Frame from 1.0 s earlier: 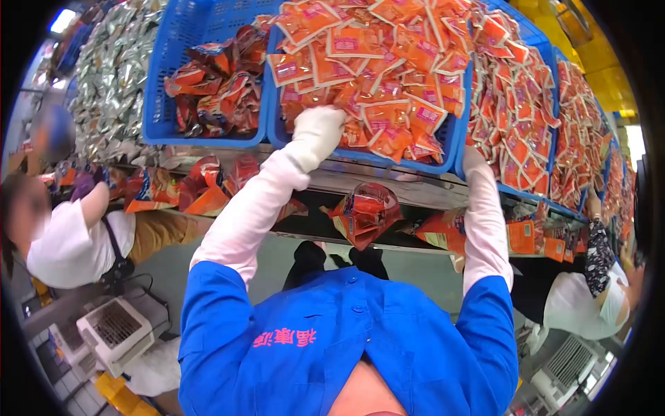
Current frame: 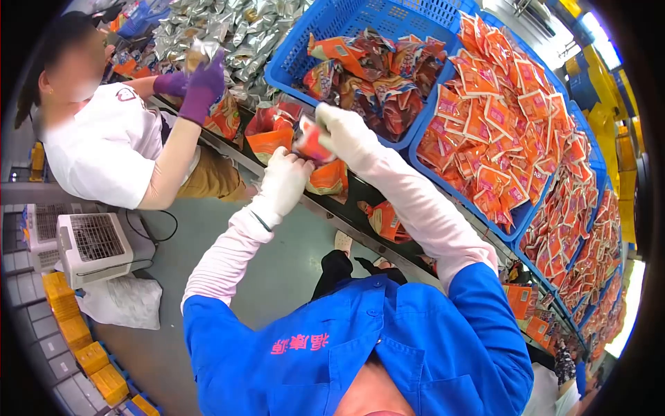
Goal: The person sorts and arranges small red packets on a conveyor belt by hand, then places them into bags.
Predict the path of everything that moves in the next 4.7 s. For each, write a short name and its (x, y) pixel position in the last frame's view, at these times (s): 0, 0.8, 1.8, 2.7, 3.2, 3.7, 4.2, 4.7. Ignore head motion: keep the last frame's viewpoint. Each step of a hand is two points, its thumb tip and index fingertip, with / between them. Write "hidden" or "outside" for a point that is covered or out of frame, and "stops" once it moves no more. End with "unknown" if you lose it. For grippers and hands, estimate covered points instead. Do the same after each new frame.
orange snack bag: (326, 177) (308, 184) (273, 136) (273, 136) hidden hidden hidden hidden
orange snack bag: (389, 222) (389, 222) (322, 183) (231, 117) (231, 117) hidden hidden hidden
orange snack bag: (477, 286) (477, 286) (477, 286) (273, 157) (291, 144) (291, 144) (291, 144) hidden
orange snack bag: hidden hidden hidden (343, 196) (343, 196) (419, 211) (405, 217) (439, 71)
orange snack bag: hidden hidden hidden (416, 232) (416, 232) (445, 251) (466, 265) (550, 91)
left hand: (306, 172)/(307, 168) (297, 186)/(301, 182) (313, 185)/(316, 180) (273, 181)/(271, 177) (327, 222)/(334, 189) (391, 244)/(405, 229) (421, 257)/(434, 232) (425, 40)/(426, 23)
right hand: (319, 132)/(323, 124) (309, 181)/(305, 175) (335, 168)/(329, 168) (279, 177)/(283, 177) (409, 148)/(401, 136) (411, 247)/(413, 248) (444, 259)/(462, 239) (488, 71)/(493, 55)

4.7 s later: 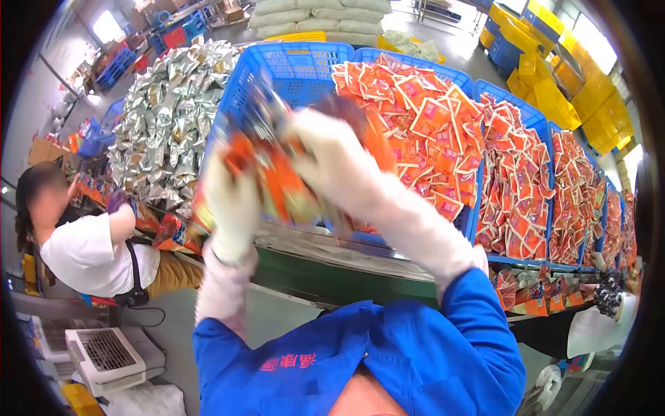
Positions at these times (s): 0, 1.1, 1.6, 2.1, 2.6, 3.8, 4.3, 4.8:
orange snack bag: (265, 177) hidden (257, 119) stops
orange snack bag: hidden (411, 287) (411, 287) (401, 286) (377, 289) (275, 253) stops
orange snack bag: hidden hidden hidden hidden (367, 294) (367, 294) (367, 294) (372, 281)
bunch of small red packets: hidden (490, 142) (524, 167) (456, 257) hidden hidden hidden hidden
small red packet: hidden (447, 109) (448, 134) hidden hidden hidden hidden hidden
small red packet: hidden hidden hidden hidden (363, 264) (356, 253) (335, 259) hidden
left hand: (246, 158)/(242, 144) (438, 127)/(439, 114) (449, 135)/(449, 132) (414, 301)/(422, 286) (369, 309)/(372, 306) (294, 295)/(296, 292) (318, 300)/(326, 282) (351, 312)/(353, 309)
right hand: (291, 158)/(287, 142) (488, 153)/(491, 150) (525, 172)/(523, 164) (451, 268)/(450, 254) (368, 296)/(373, 287) (360, 260)/(357, 252) (338, 258)/(330, 253) (383, 273)/(385, 276)

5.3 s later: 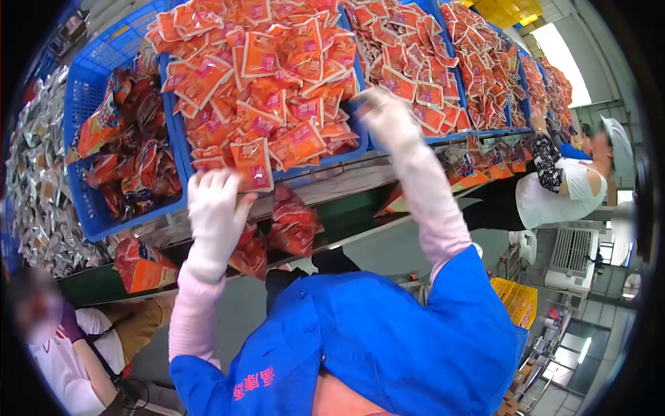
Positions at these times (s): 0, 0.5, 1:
orange snack bag: (294, 222) (294, 222) (231, 241)
small red packet: (251, 164) (261, 235) hidden
left hand: (251, 198)/(240, 179) (250, 242)/(256, 227) (240, 282)/(239, 281)
right hand: (360, 111)/(355, 95) (354, 98)/(348, 91) (249, 267)/(248, 260)

